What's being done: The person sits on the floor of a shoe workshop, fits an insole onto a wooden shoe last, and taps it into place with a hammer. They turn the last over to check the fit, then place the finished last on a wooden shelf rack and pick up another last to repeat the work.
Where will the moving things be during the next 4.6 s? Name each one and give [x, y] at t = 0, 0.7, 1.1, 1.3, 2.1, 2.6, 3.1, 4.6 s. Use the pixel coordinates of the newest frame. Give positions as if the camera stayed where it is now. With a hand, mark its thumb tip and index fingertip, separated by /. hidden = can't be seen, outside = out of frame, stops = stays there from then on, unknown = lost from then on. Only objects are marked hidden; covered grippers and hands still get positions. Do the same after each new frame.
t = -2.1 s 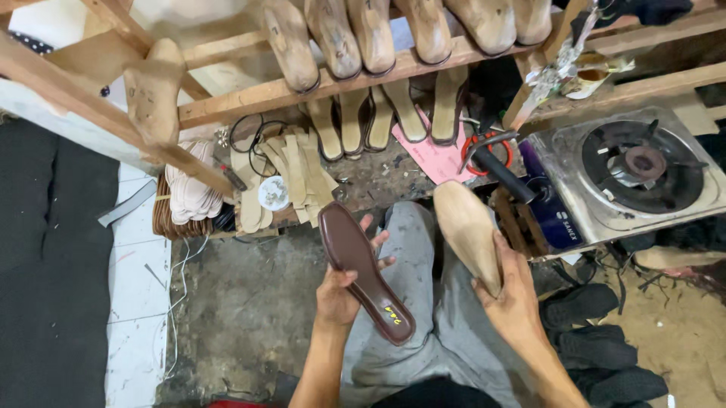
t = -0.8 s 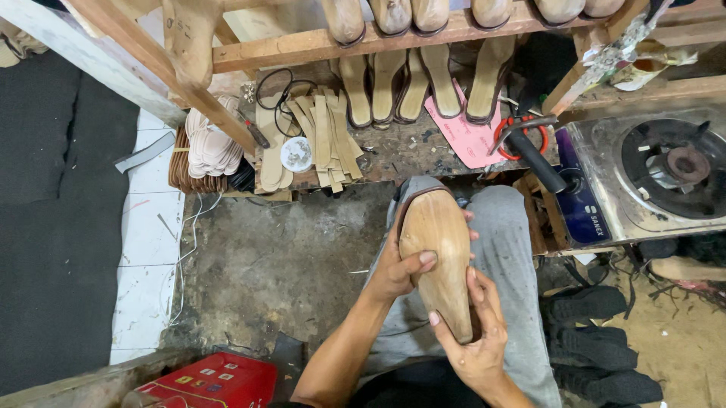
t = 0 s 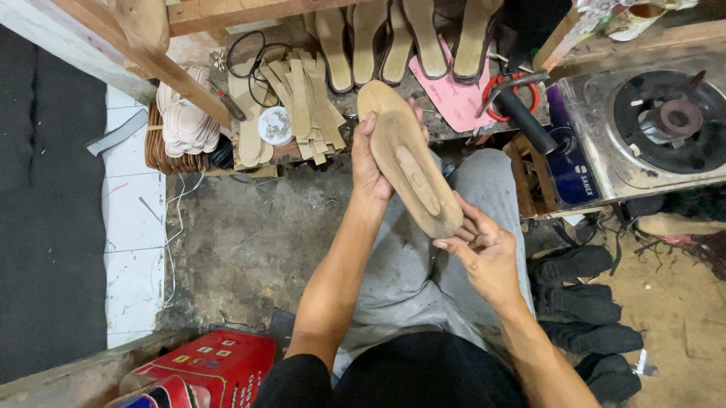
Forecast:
wooden shoe last, darker: [408, 159] [406, 157] [426, 173] [431, 188] [468, 168] [465, 168] [451, 149] [444, 141]
brown insole with tan underside: hidden hidden [393, 169] [405, 167] [461, 160] [463, 160] [450, 160] [442, 159]
left hand: [371, 116]/[410, 101] [371, 116]/[410, 98] [374, 130]/[424, 107] [380, 138]/[437, 122] [474, 177]/[513, 158] [468, 134]/[484, 114] [413, 183]/[405, 133] [402, 182]/[397, 143]
right hand: [443, 239]/[454, 195] [440, 243]/[450, 197] [461, 254]/[454, 218] [463, 271]/[459, 226] [521, 199]/[551, 171] [492, 211]/[453, 170] [496, 209]/[438, 167] [410, 86]/[410, 78]

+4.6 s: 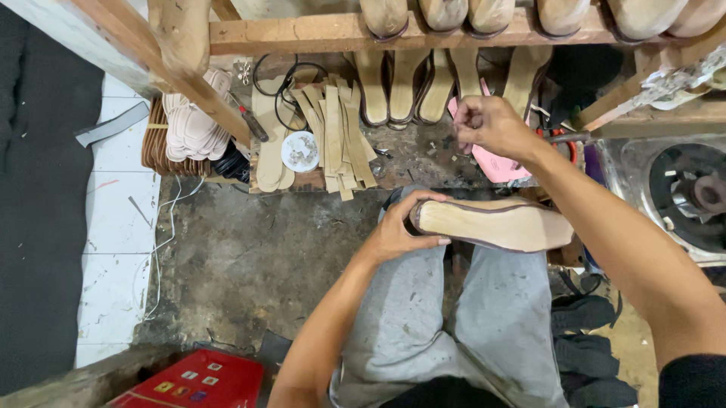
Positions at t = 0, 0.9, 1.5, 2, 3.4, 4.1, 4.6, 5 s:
wooden shoe last, darker: [495, 207] [528, 221] [545, 223] [541, 221] [505, 214] [524, 220] [532, 218] [517, 216]
brown insole with tan underside: [491, 226] [510, 235] [502, 235] [501, 235] [498, 230] [506, 232] stops
black-handled hammer: [564, 145] [564, 145] [564, 145] [564, 145] [585, 213] [509, 237] [515, 227] [609, 170]
left hand: [444, 243]/[442, 200] [452, 253]/[448, 208] [452, 252]/[449, 208] [451, 253]/[448, 208] [454, 246]/[453, 202] [452, 247]/[450, 203] [453, 245]/[450, 203] [452, 244]/[476, 202]
right hand: [458, 137]/[458, 130] [452, 241]/[456, 230] [459, 214]/[459, 207] [457, 219]/[458, 211] [567, 227]/[570, 221] [495, 256]/[497, 251] [498, 249]/[505, 231] [595, 192]/[603, 194]

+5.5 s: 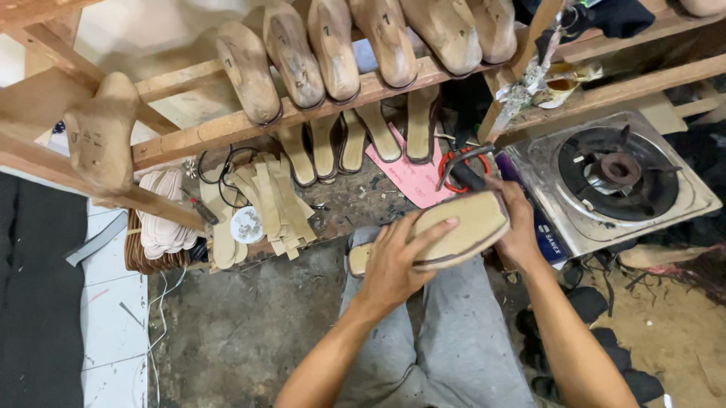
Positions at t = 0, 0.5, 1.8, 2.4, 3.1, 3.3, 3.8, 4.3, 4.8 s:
wooden shoe last, darker: [442, 240] [553, 243] outside hidden hidden hidden hidden hidden hidden
brown insole with tan underside: [437, 236] [502, 244] hidden hidden hidden hidden hidden hidden hidden
wooden shoe last, paler: [102, 134] [102, 134] [102, 134] [102, 134] [102, 134] [103, 130] [125, 123] [397, 271] [459, 267]
left hand: [440, 265]/[448, 219] [495, 268]/[468, 208] [384, 288]/[367, 258] [386, 266]/[361, 237] [152, 196]/[81, 193] [107, 175]/[58, 164] [131, 146]/[105, 141] [366, 351]/[356, 310] [430, 129]/[415, 118]
right hand: [481, 209]/[485, 183] [552, 311]/[579, 274] outside [463, 284]/[495, 247] [457, 297]/[485, 253] [454, 294]/[481, 250] [443, 295]/[465, 251] [415, 305]/[436, 254] [473, 320]/[482, 254]

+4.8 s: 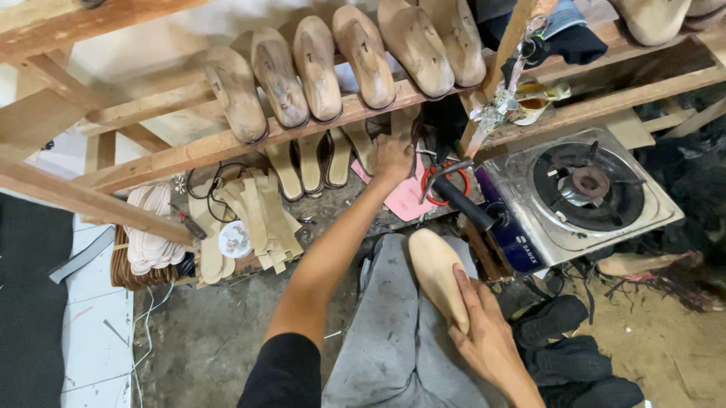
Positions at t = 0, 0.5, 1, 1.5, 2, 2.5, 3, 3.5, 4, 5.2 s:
wooden shoe last, paler: [440, 278] [450, 279] [445, 280] [447, 280] [454, 286] [415, 308] [390, 329] [393, 324] [365, 260] [388, 297]
brown insole with tan underside: hidden hidden hidden [391, 134] [365, 215] [359, 293] [349, 310] [354, 306] hidden [354, 278]
tan insole with brown edging: [404, 127] [403, 132] [351, 148] stops
left hand: [413, 146]/[398, 135] [413, 145]/[396, 127] [382, 139]/[358, 131] [420, 146]/[401, 138] [369, 242]/[364, 205] [325, 283]/[346, 245] [377, 357]/[382, 271] [374, 337]/[390, 268] [320, 231]/[361, 217] [323, 285]/[385, 250]
right hand: [453, 329]/[460, 265] [463, 325]/[473, 263] [458, 325]/[467, 262] [457, 325]/[468, 264] [464, 333]/[478, 275] [416, 365]/[440, 301] [393, 388]/[422, 336] [394, 386]/[421, 329] [400, 350]/[407, 297] [431, 386]/[417, 326]

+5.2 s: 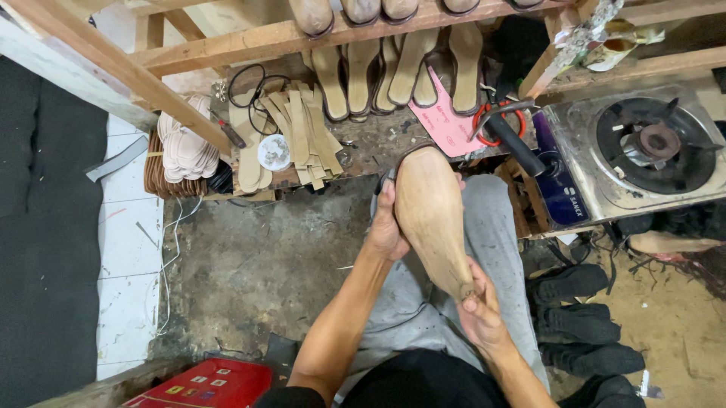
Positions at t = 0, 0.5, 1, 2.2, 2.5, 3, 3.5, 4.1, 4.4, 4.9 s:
black-handled hammer: [510, 139] [510, 139] [510, 139] [510, 139] [510, 139] [510, 139] [510, 139] [510, 139] [510, 139] [504, 124]
wooden shoe last, paler: [433, 219] [457, 213] [462, 199] [439, 174] [435, 171] [434, 169] [489, 178] [485, 175] [480, 174] [452, 177]
brown insole with tan underside: [405, 193] [421, 194] [458, 193] [441, 191] [437, 188] [436, 186] [453, 196] [459, 195] [459, 194] [450, 194]
left hand: [382, 185]/[443, 166] [449, 220]/[435, 168] [473, 208]/[513, 193] [400, 211]/[393, 174] [399, 212]/[392, 174] [400, 209]/[393, 171] [411, 219]/[402, 180] [413, 219]/[405, 180] [412, 219]/[403, 181] [408, 214]/[400, 176]
right hand: [466, 304]/[453, 254] [483, 292]/[445, 254] [515, 223]/[530, 192] [456, 158]/[440, 151] [414, 118]/[414, 116] [405, 120]/[409, 114] [404, 177]/[405, 176] [408, 179]/[409, 174] [405, 179]/[403, 173] [476, 139]/[491, 111]

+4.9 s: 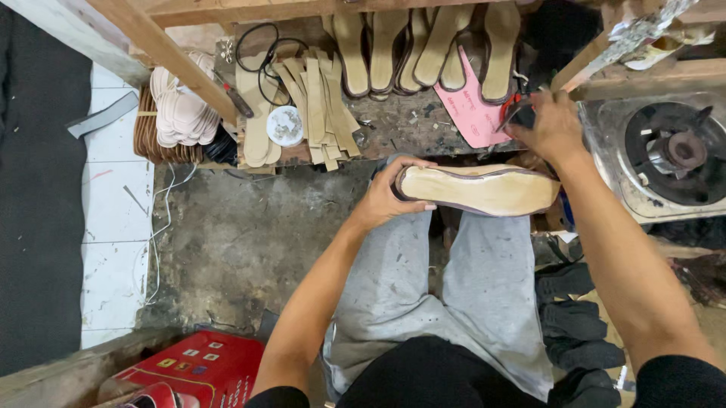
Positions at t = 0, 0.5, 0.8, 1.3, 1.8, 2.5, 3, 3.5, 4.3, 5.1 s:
black-handled hammer: [533, 118] [528, 152] [477, 186] [477, 183] [579, 129] [568, 122] stops
wooden shoe last, paler: [482, 172] [478, 169] [498, 173] [499, 172] [481, 166] [519, 181] [538, 242] [628, 237] outside outside
brown insole with tan underside: [478, 190] [473, 186] [482, 188] [482, 187] [478, 185] [498, 141] [504, 190] [603, 175] hidden hidden
left hand: [430, 207]/[425, 166] [431, 206]/[428, 164] [431, 206]/[428, 165] [431, 205]/[425, 165] [425, 200]/[432, 152] [526, 207]/[512, 126] [586, 259]/[601, 154] [662, 218]/[631, 103] unknown
right hand: [504, 131]/[524, 102] [522, 174]/[523, 174] [474, 204]/[480, 203] [469, 200]/[476, 202] [565, 155]/[573, 159] [542, 253]/[536, 197] [492, 303]/[563, 284] [551, 285]/[629, 268] outside outside

